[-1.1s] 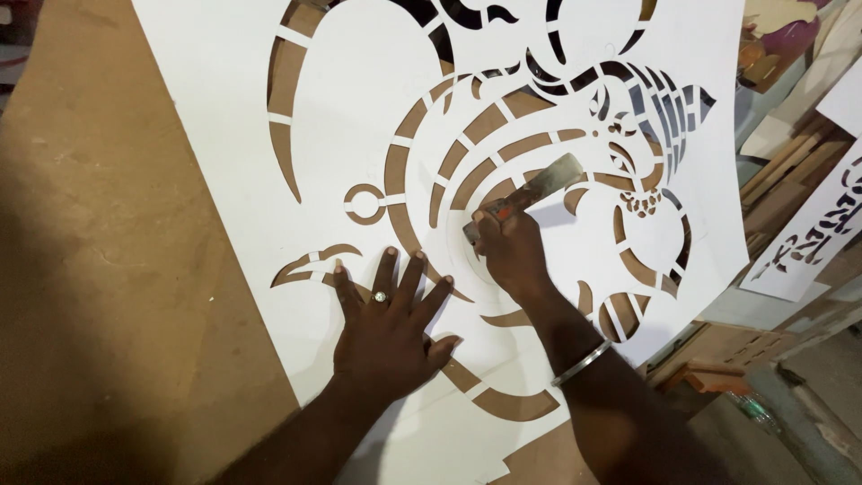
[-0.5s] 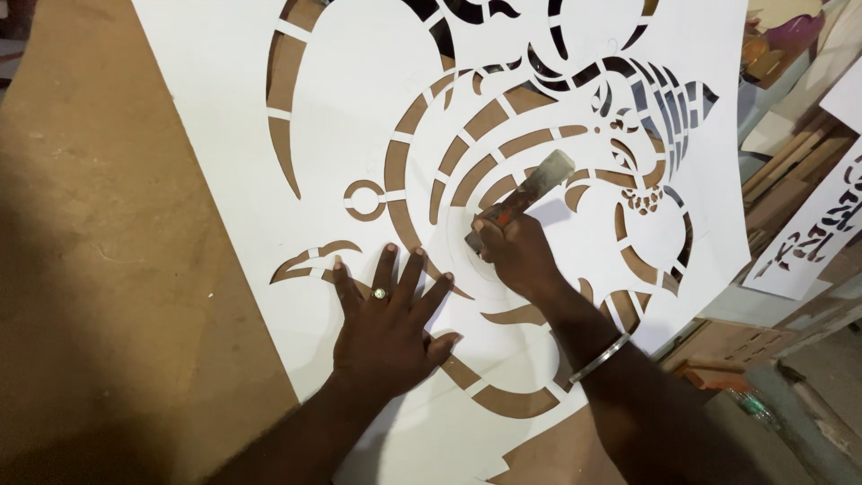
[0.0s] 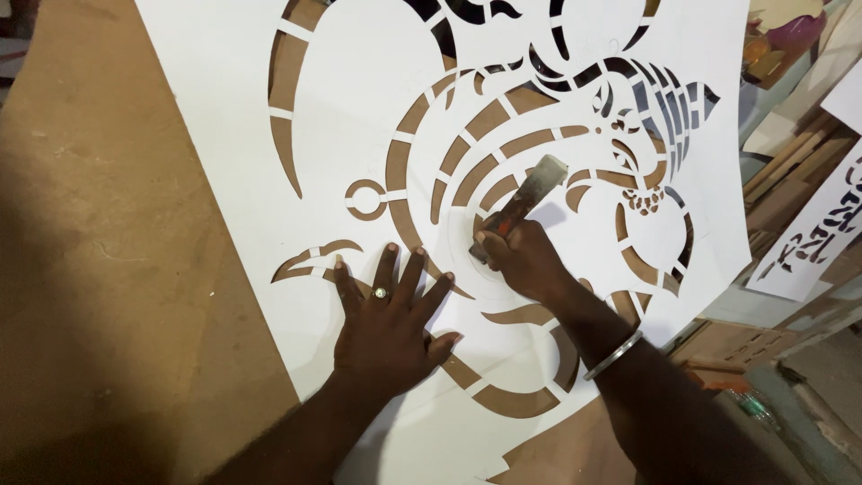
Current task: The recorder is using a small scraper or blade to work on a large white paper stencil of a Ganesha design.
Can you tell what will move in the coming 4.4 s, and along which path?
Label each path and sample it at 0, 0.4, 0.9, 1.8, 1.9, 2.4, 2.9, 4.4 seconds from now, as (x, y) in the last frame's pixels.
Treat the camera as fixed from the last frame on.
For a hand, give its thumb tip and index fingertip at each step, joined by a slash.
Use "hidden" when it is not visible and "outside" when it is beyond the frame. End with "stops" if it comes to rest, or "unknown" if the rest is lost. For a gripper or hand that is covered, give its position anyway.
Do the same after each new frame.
metal cutting blade with red tape: (519, 207) (515, 212) (511, 218) (511, 188) (509, 185) (506, 193) (503, 203) (499, 229)
right hand: (480, 235)/(486, 252) (482, 243)/(487, 255) (482, 250)/(490, 262) (466, 198)/(463, 222) (468, 200)/(463, 222) (463, 209)/(460, 227) (461, 226)/(466, 249) (469, 262)/(477, 272)

